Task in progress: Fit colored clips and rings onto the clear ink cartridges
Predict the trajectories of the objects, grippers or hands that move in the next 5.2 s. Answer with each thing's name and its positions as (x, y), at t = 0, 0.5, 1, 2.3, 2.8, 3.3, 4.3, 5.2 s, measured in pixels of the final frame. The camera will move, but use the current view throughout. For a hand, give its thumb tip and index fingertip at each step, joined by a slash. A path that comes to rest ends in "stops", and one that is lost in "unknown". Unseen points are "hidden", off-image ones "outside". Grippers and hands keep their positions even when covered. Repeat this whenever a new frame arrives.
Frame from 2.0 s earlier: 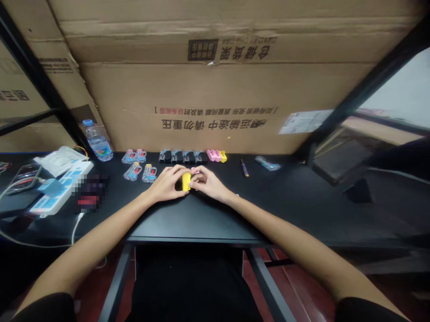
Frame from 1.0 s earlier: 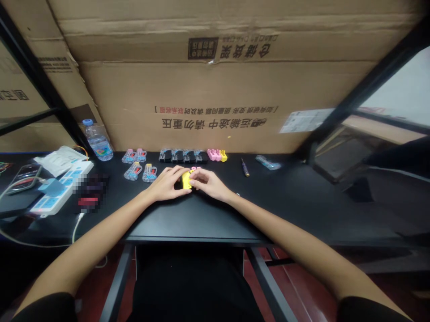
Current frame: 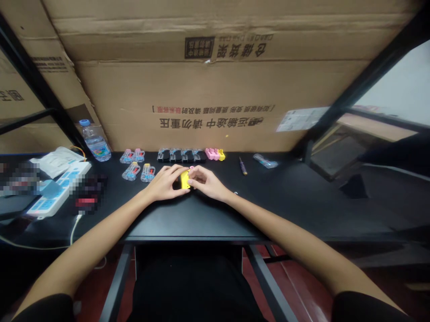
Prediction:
yellow plastic clip: (185, 180) (185, 180) (185, 181) (185, 180) (185, 177) (195, 175) (195, 173) (191, 176)
clear ink cartridge: (148, 173) (148, 173) (148, 173) (148, 173) (148, 173) (157, 176) (175, 183) (179, 176)
left hand: (189, 190)/(193, 169) (189, 191)/(192, 169) (189, 191)/(193, 170) (188, 190)/(190, 171) (188, 189)/(187, 168) (170, 170)/(171, 158) (182, 190)/(179, 174) (181, 184)/(184, 165)

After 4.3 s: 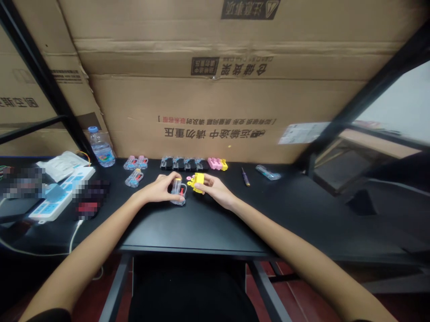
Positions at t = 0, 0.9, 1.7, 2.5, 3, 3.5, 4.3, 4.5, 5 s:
clear ink cartridge: (178, 191) (182, 185) (182, 185) (184, 178) (183, 179) (180, 175) (183, 181) stops
left hand: (184, 199)/(181, 182) (183, 193)/(187, 173) (185, 194)/(188, 171) (185, 185)/(186, 174) (183, 185)/(186, 175) (182, 181)/(181, 174) (185, 188)/(185, 178) stops

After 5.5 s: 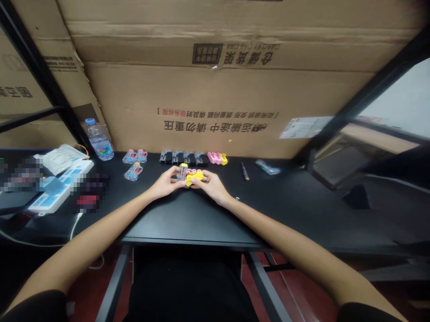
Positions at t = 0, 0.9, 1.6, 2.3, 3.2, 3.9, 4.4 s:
left hand: (187, 183)/(184, 174) (189, 183)/(186, 173) (185, 171)/(178, 176) (187, 177)/(178, 178) (189, 181)/(179, 182) (190, 181)/(178, 184) (190, 183)/(177, 185)
right hand: (190, 179)/(191, 176) (192, 179)/(192, 177) (196, 180)/(192, 171) (195, 176)/(191, 170) (190, 182)/(188, 181) (191, 181)/(190, 185) (195, 178)/(196, 184)

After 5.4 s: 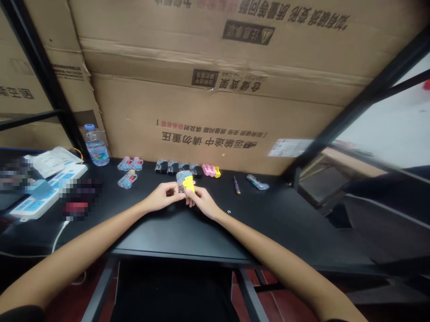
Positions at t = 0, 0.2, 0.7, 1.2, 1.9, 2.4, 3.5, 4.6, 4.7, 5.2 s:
yellow plastic clip: (189, 183) (188, 183) (178, 176) (189, 176) (194, 168) stops
clear ink cartridge: (183, 182) (182, 180) (173, 174) (184, 173) (190, 168) stops
yellow plastic clip: (217, 172) (217, 172) (217, 172) (217, 172) (217, 172) hidden (225, 162) (182, 190) stops
clear ink cartridge: (128, 180) (128, 180) (128, 180) (128, 180) (128, 180) (144, 183) (168, 188) (167, 189) (167, 188) hidden
left hand: (183, 194)/(171, 196) (185, 193)/(172, 195) (176, 179)/(166, 187) (179, 182)/(176, 193) (143, 165)/(140, 168) (151, 181)/(146, 181) (172, 188)/(170, 188) (180, 192)/(181, 188) (179, 191)/(178, 189) (177, 184)/(175, 190)
right hand: (186, 189)/(188, 198) (184, 188)/(185, 199) (186, 190)/(184, 181) (191, 183)/(190, 176) (198, 175)/(197, 172) (211, 171)/(208, 168) (226, 164)/(230, 163) (184, 187)/(183, 186) (187, 184)/(183, 185) (186, 194)/(181, 195)

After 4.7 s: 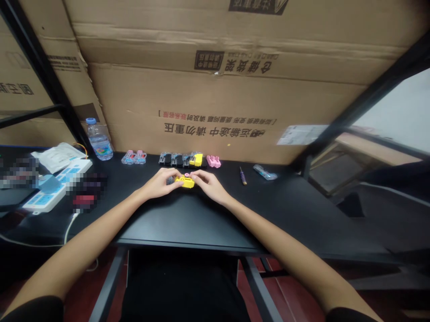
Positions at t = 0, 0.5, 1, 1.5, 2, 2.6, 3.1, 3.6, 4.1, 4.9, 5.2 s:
yellow plastic clip: (185, 182) (184, 182) (182, 186) (183, 186) (184, 187) (185, 190) (184, 189) (184, 189) (186, 186) (189, 190) (189, 190)
left hand: (184, 183)/(182, 182) (181, 176)/(180, 183) (182, 176)/(177, 184) (184, 181)/(181, 185) (185, 184)/(183, 186) (188, 187)/(186, 188) (186, 186)/(183, 188) (186, 185)/(184, 186) (183, 188)/(185, 187) (184, 193)/(188, 191) (184, 193)/(188, 191)
right hand: (191, 176)/(187, 177) (190, 186)/(185, 187) (190, 185)/(185, 184) (190, 192)/(191, 190) (190, 181)/(190, 180) (186, 187)/(186, 185) (187, 186)/(189, 181) (192, 177)/(190, 176) (194, 183)/(189, 183) stops

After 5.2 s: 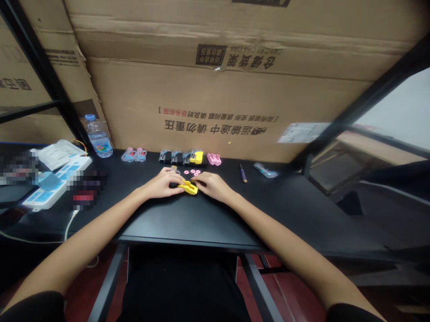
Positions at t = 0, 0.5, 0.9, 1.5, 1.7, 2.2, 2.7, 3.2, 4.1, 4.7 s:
yellow plastic clip: (189, 188) (189, 188) (189, 187) (190, 188) (190, 183) (199, 174) (198, 173) (195, 176) (193, 178) (192, 180)
clear ink cartridge: (175, 171) (175, 171) (175, 171) (175, 171) (175, 171) (173, 176) (176, 182) (180, 178) stops
left hand: (184, 191)/(188, 189) (185, 190)/(188, 188) (185, 190)/(187, 187) (185, 192)/(187, 188) (186, 187)/(188, 184) (177, 175)/(179, 168) (179, 187)/(180, 172) (182, 185)/(185, 166) stops
right hand: (195, 183)/(189, 182) (191, 181)/(186, 179) (190, 184)/(185, 181) (190, 182)/(186, 179) (191, 177)/(187, 174) (193, 176)/(194, 171) (192, 175)/(191, 173) (190, 179)/(189, 176) stops

